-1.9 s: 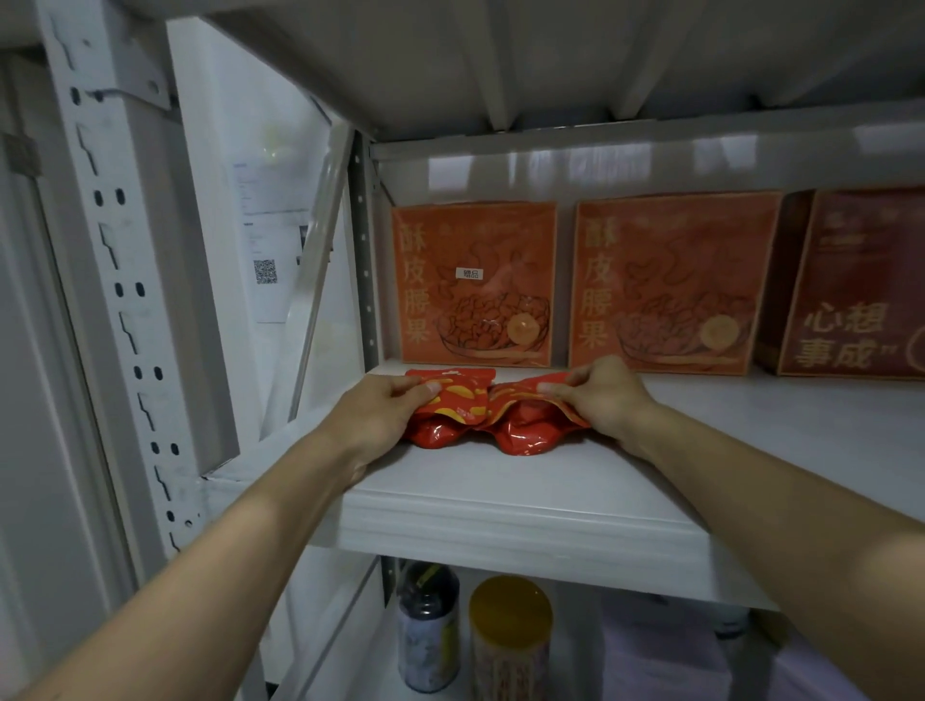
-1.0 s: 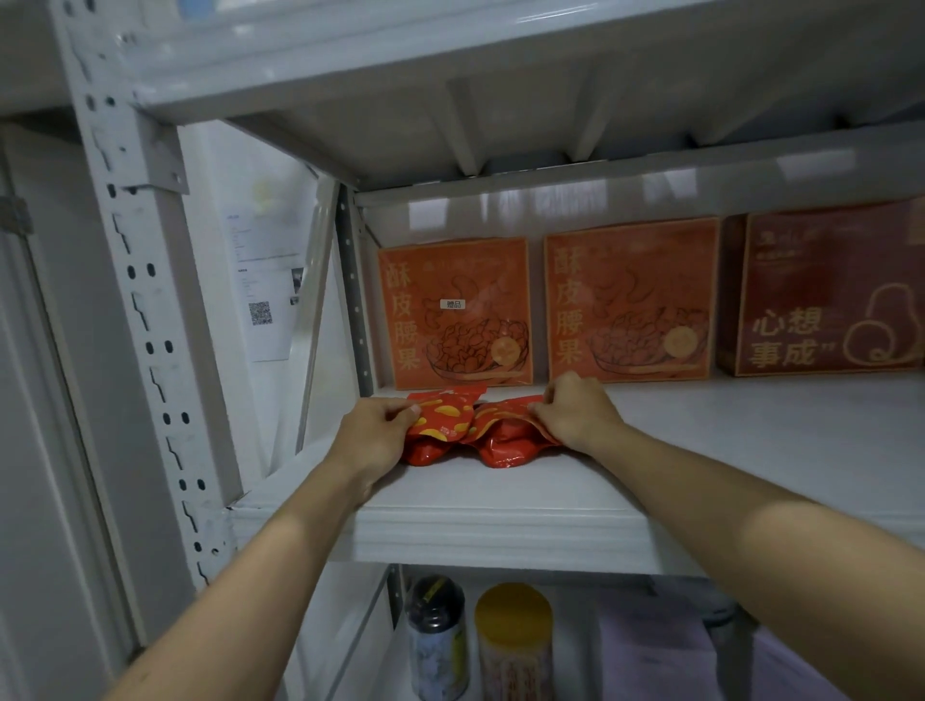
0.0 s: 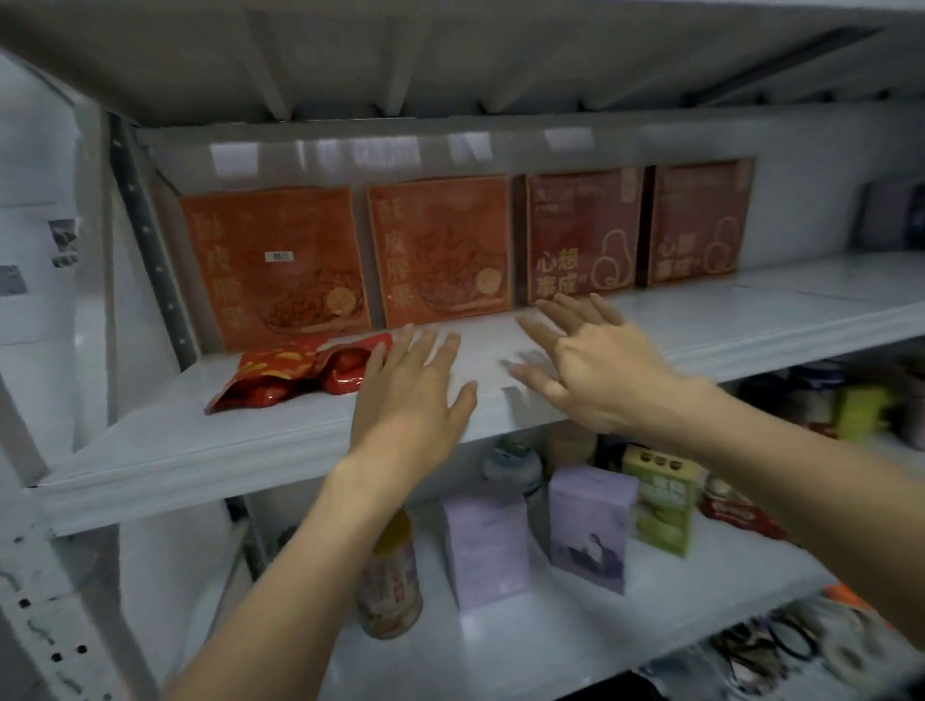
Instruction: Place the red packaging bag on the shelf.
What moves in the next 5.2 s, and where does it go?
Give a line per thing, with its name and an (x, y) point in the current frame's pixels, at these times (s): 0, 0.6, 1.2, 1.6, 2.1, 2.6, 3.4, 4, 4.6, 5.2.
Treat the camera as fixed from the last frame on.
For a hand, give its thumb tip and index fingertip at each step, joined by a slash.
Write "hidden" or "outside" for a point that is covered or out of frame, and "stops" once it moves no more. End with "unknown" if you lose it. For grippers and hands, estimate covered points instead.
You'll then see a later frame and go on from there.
left hand: (474, 371)/(453, 319) outside outside outside outside outside outside outside outside outside
right hand: (510, 361)/(519, 306) outside outside outside outside outside outside outside outside outside

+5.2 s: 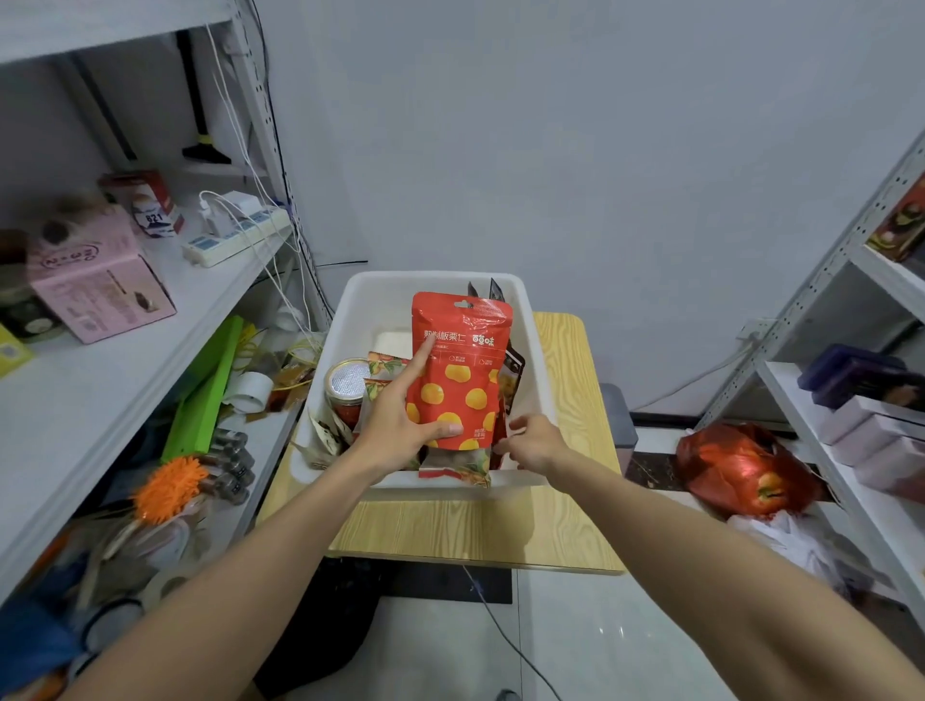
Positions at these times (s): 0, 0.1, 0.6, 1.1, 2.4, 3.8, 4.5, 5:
red chestnut snack bag: (458, 371) (455, 373) (452, 371) (462, 350) outside hidden hidden hidden
red chestnut snack bag: (500, 438) (500, 436) (526, 408) (540, 355) (28, 537) hidden hidden hidden
left hand: (461, 427)/(434, 337) (459, 429)/(432, 338) (454, 428)/(424, 336) (465, 417)/(436, 312) outside unknown
right hand: (492, 444)/(506, 428) (499, 448)/(501, 443) (557, 371)/(550, 385) (587, 281)/(571, 298) outside unknown

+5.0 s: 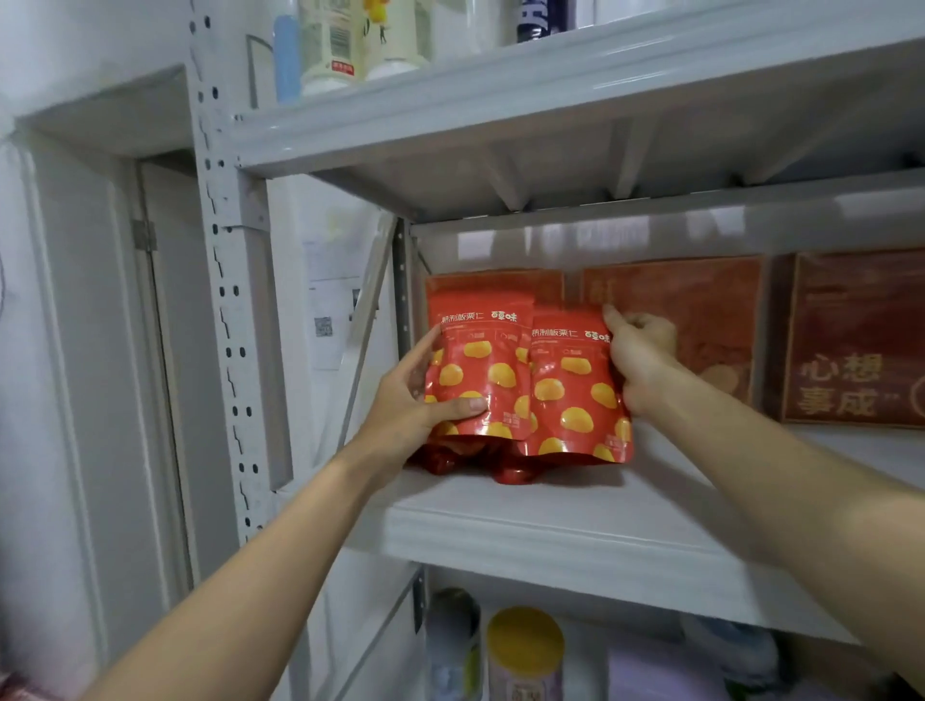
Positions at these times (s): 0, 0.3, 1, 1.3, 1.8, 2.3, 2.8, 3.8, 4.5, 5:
red chestnut snack bag: (480, 366) (491, 385) (492, 416) (493, 418) (493, 416) (503, 418) (503, 418) (503, 418) hidden hidden
red chestnut snack bag: (577, 384) (579, 406) (594, 448) (596, 454) (595, 456) (598, 462) (598, 462) (598, 462) hidden hidden
left hand: (489, 402)/(447, 326) (495, 403)/(468, 345) (490, 407)/(478, 385) (493, 413)/(491, 394) (488, 410)/(491, 392) (490, 390)/(482, 363) (508, 417)/(490, 358) outside unknown
right hand: (601, 301)/(601, 320) (592, 345)/(604, 359) (569, 406)/(587, 406) (565, 404)/(612, 391) (558, 405)/(595, 375) (520, 373)/(543, 335) (522, 406)/(548, 348) outside unknown

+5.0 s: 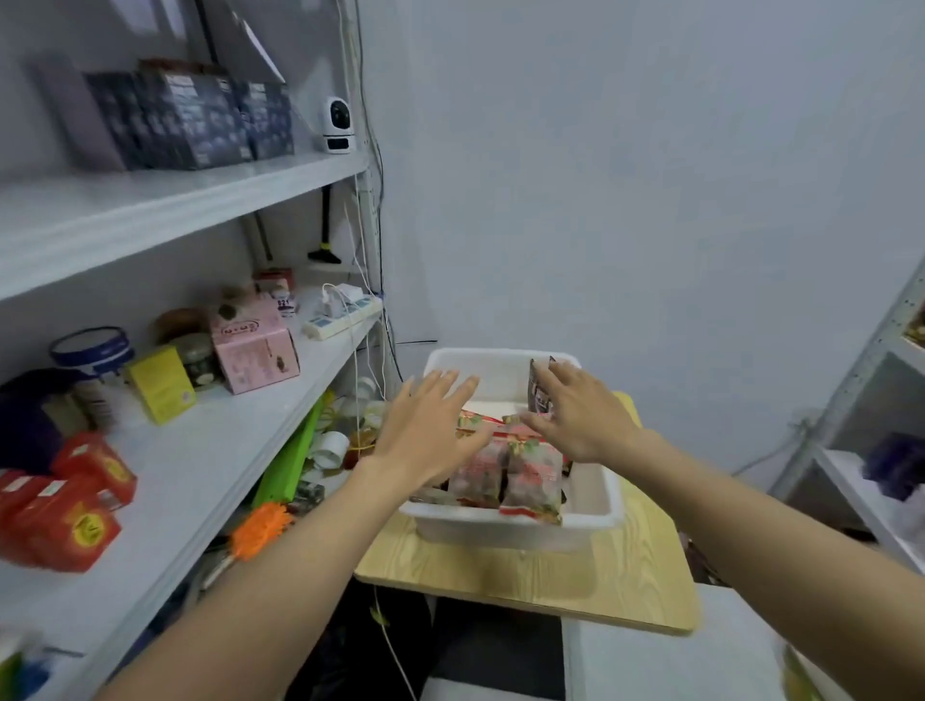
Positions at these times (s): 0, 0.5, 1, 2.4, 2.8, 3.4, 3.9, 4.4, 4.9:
red chestnut snack bag: hidden hidden (562, 441) (564, 344) (530, 343) (511, 338) (516, 342) (517, 353) (511, 348)
black chestnut snack bag: (556, 378) (556, 378) (556, 378) (556, 378) (556, 378) (556, 378) (556, 378) (554, 379) (558, 356)
left hand: (494, 418)/(474, 367) (542, 409)/(525, 373) (548, 410)/(532, 380) (554, 375)/(532, 318) (524, 374)/(508, 314) (505, 359)/(481, 308) (510, 360)/(488, 319) (514, 370)/(492, 334) (509, 363)/(484, 328)
right hand: (515, 408)/(538, 367) (572, 409)/(579, 378) (562, 433)/(567, 438) (581, 312)/(579, 324) (545, 294)/(541, 307) (536, 285)/(536, 286) (554, 339)/(559, 337) (556, 375)/(557, 373) (566, 348)/(566, 350)

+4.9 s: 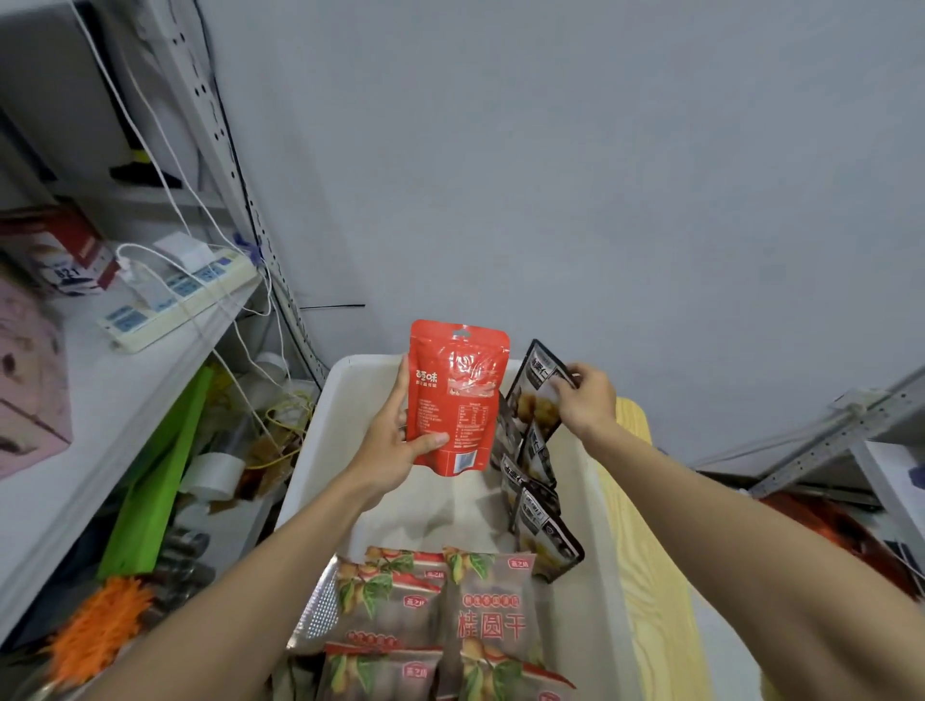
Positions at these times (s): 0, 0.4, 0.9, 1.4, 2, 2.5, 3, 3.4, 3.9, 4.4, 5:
red chestnut snack bag: (455, 397) (450, 374) (392, 417) (180, 660) hidden hidden hidden hidden hidden hidden hidden
black chestnut snack bag: (541, 390) (564, 358) (544, 439) (390, 680) hidden hidden hidden hidden hidden hidden hidden
left hand: (449, 433)/(405, 355) (443, 424)/(393, 329) (370, 501)/(292, 365) outside unknown
right hand: (556, 376)/(554, 376) (586, 322)/(582, 329) (569, 364)/(573, 357) (373, 551)/(385, 522) unknown

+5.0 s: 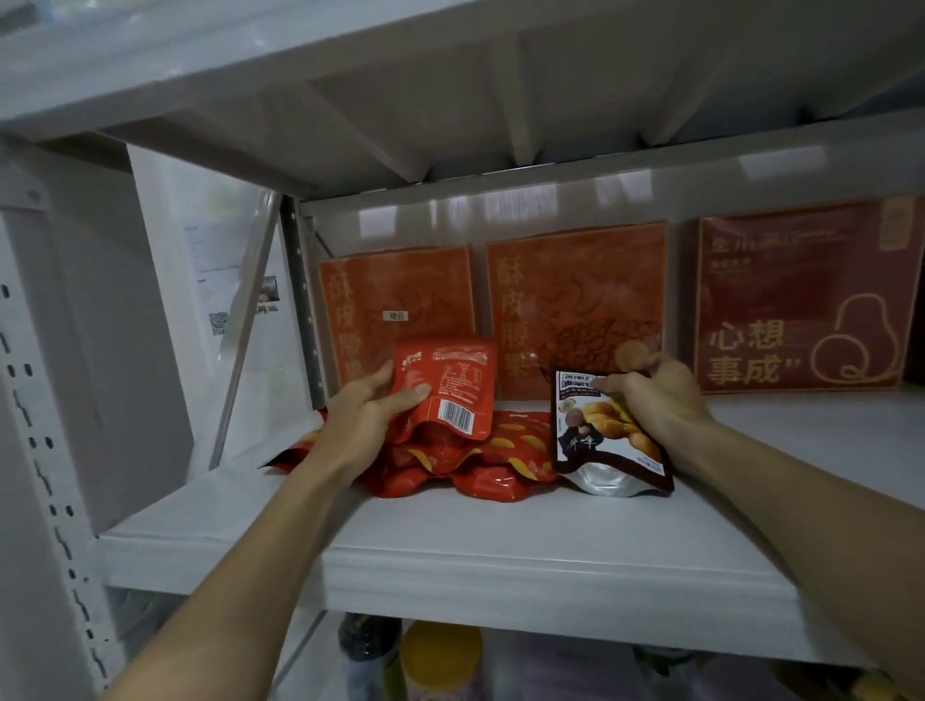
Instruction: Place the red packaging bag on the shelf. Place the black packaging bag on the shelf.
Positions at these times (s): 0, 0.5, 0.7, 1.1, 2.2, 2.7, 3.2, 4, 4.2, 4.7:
red chestnut snack bag: (441, 395) (453, 424) (455, 425) (453, 428) (453, 428) hidden hidden hidden hidden hidden
black chestnut snack bag: (607, 434) (606, 452) (607, 457) (633, 475) (633, 475) (633, 475) hidden hidden hidden hidden
left hand: (433, 385)/(423, 366) (443, 385)/(426, 380) (443, 387)/(427, 379) (437, 379)/(427, 370) (739, 490)/(697, 373) unknown
right hand: (591, 381)/(619, 375) (572, 403)/(610, 374) (573, 412)/(607, 370) (579, 394)/(597, 362) (825, 493)/(835, 377) unknown

